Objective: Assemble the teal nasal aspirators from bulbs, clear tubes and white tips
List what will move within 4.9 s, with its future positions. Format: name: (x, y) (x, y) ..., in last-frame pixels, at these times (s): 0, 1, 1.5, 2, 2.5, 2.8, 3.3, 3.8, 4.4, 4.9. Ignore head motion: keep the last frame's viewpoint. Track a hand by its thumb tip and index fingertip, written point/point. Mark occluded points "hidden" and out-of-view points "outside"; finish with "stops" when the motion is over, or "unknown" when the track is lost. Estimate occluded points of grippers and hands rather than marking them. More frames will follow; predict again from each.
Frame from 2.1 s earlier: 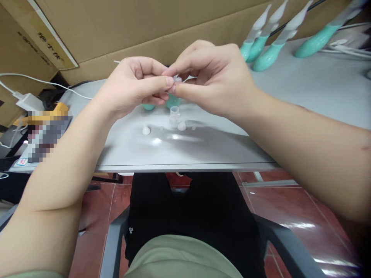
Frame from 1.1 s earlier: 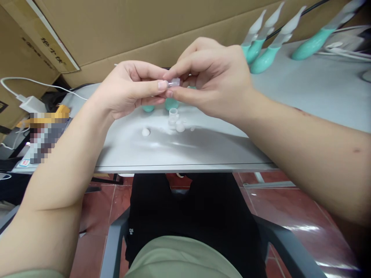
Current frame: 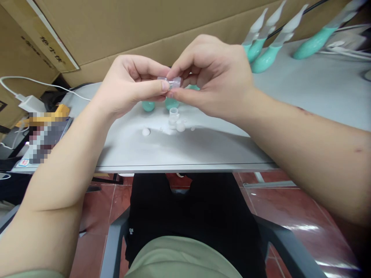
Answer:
clear plastic tube: (171, 83) (171, 88) (169, 92) (156, 100) hidden hidden hidden hidden (140, 115) (140, 115)
white aspirator tip: (146, 131) (146, 131) (146, 131) (146, 131) (146, 131) (146, 131) (146, 131) (147, 128) (166, 79) (168, 67)
small clear ring: (162, 130) (162, 130) (162, 130) (162, 130) (162, 130) (158, 131) (158, 124) (159, 120) (173, 72) (176, 67)
left hand: (177, 87)/(175, 79) (174, 84)/(169, 87) (174, 87)/(158, 91) (146, 100)/(156, 102) (139, 121)/(143, 120) (144, 120)/(142, 120) (160, 119)/(151, 119) (146, 129)/(143, 133) (173, 81)/(159, 89) (167, 63)/(158, 73)
right hand: (168, 98)/(169, 85) (161, 99)/(168, 91) (163, 99)/(164, 95) (163, 109)/(162, 112) (162, 128)/(166, 133) (163, 127)/(169, 136) (162, 121)/(161, 131) (162, 118)/(158, 126) (168, 78)/(173, 76) (171, 71)/(178, 62)

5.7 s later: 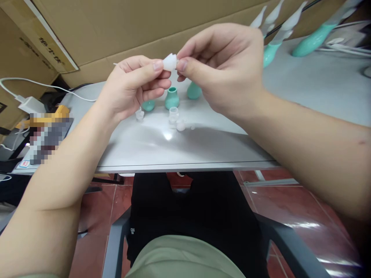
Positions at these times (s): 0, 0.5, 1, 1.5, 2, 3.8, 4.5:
white aspirator tip: (169, 63) (170, 65) (167, 72) (168, 81) (168, 88) (175, 74) (172, 74)
teal bulb: (148, 105) (148, 105) (148, 105) (148, 105) (148, 105) (149, 94) (153, 87)
left hand: (166, 60)/(165, 71) (163, 61)/(160, 73) (165, 61)/(154, 80) (163, 78)/(154, 85) (164, 84)/(154, 88) (154, 100)/(151, 95) (167, 91)/(165, 89)
right hand: (167, 72)/(179, 61) (172, 65)/(174, 68) (161, 78)/(176, 75) (167, 93)/(171, 74) (158, 93)/(172, 80) (165, 78)/(168, 78) (164, 75)/(171, 69)

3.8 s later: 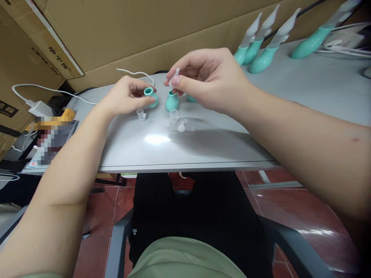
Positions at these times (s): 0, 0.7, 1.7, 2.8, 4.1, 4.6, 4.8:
clear plastic tube: (141, 115) (141, 115) (141, 115) (141, 115) (154, 72) (156, 76) (156, 82)
white aspirator tip: (174, 79) (171, 79) (170, 87) (164, 90) (151, 130) stops
teal bulb: (151, 97) (155, 91) (158, 94) (145, 86) (137, 81) (140, 82) (143, 88)
left hand: (155, 103)/(152, 98) (167, 94)/(166, 92) (167, 100)/(163, 99) (161, 91)/(153, 94) (152, 84)/(142, 86) (160, 87)/(145, 87) (155, 92)/(145, 92)
right hand: (166, 82)/(168, 83) (164, 80)/(171, 74) (162, 93)/(171, 90) (161, 94)/(167, 94) (154, 80)/(157, 75) (138, 82)/(158, 77) (148, 93)/(162, 84)

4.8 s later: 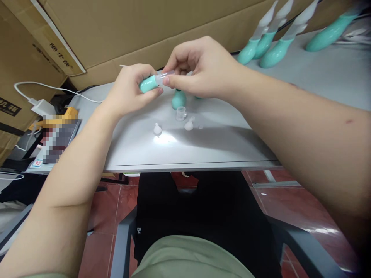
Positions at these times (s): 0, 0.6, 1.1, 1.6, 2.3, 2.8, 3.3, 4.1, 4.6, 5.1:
clear plastic tube: (163, 78) (165, 84) (165, 84) (163, 81) (153, 82) (154, 79) (154, 79) (154, 83) (155, 80) (146, 85)
white aspirator tip: (158, 129) (158, 129) (158, 129) (158, 129) (161, 98) (163, 71) (164, 74) (162, 81) (163, 77) (145, 75)
teal bulb: (148, 84) (152, 89) (152, 89) (150, 86) (141, 87) (142, 87) (141, 85) (143, 89) (144, 87) (146, 99)
left hand: (160, 89)/(150, 89) (157, 93)/(147, 94) (158, 93)/(147, 94) (160, 90)/(151, 92) (157, 87)/(151, 89) (159, 87)/(150, 88) (162, 87)/(149, 87) (163, 88)/(151, 87) (163, 86)/(153, 87) (154, 87)/(142, 85)
right hand: (154, 90)/(169, 80) (160, 95)/(167, 88) (162, 95)/(169, 88) (153, 91)/(153, 87) (155, 119)/(158, 125) (151, 80)/(168, 72) (151, 90)/(169, 74) (155, 101)/(171, 79) (152, 91)/(164, 75) (161, 88)/(163, 93)

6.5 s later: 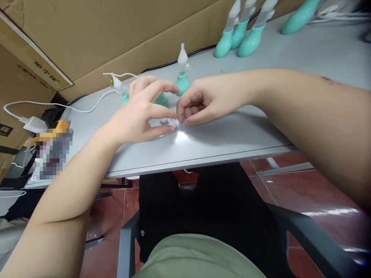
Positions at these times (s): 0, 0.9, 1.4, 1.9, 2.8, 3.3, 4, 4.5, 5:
white aspirator tip: (174, 124) (168, 89) (167, 87) (165, 86) (168, 93) (169, 97) stops
left hand: (169, 127)/(171, 120) (166, 89)/(147, 97) (169, 91)/(150, 99) (167, 90)/(151, 100) (175, 103)/(164, 90) (178, 98)/(165, 95) (176, 102)/(171, 98) (176, 98)/(173, 96) (173, 104)/(167, 96)
right hand: (182, 125)/(181, 125) (161, 97)/(176, 84) (161, 95)/(173, 79) (162, 91)/(171, 79) (162, 101)/(175, 90) (163, 105)/(174, 89) (165, 107)/(175, 94) (167, 103)/(176, 94) (163, 100)/(176, 92)

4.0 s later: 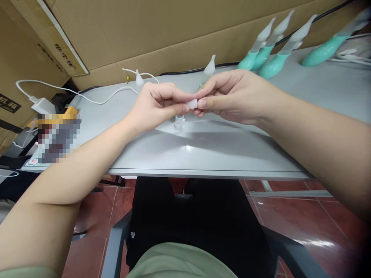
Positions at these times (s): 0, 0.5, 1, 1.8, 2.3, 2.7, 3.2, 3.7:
white aspirator tip: (192, 104) (193, 105) (192, 104) (188, 94) (189, 96) (192, 106) (182, 113) (179, 133)
left hand: (198, 109)/(191, 104) (197, 105)/(194, 103) (195, 111)/(188, 102) (186, 94)/(178, 93) (188, 100)/(178, 98) (188, 116)/(180, 106) (178, 116)/(181, 114) (170, 136)/(180, 137)
right hand: (188, 112)/(197, 101) (191, 109)/(198, 101) (188, 105)/(199, 99) (178, 99)/(195, 92) (180, 101)/(199, 94) (187, 111)/(200, 103) (185, 127)/(194, 120) (193, 124)/(189, 128)

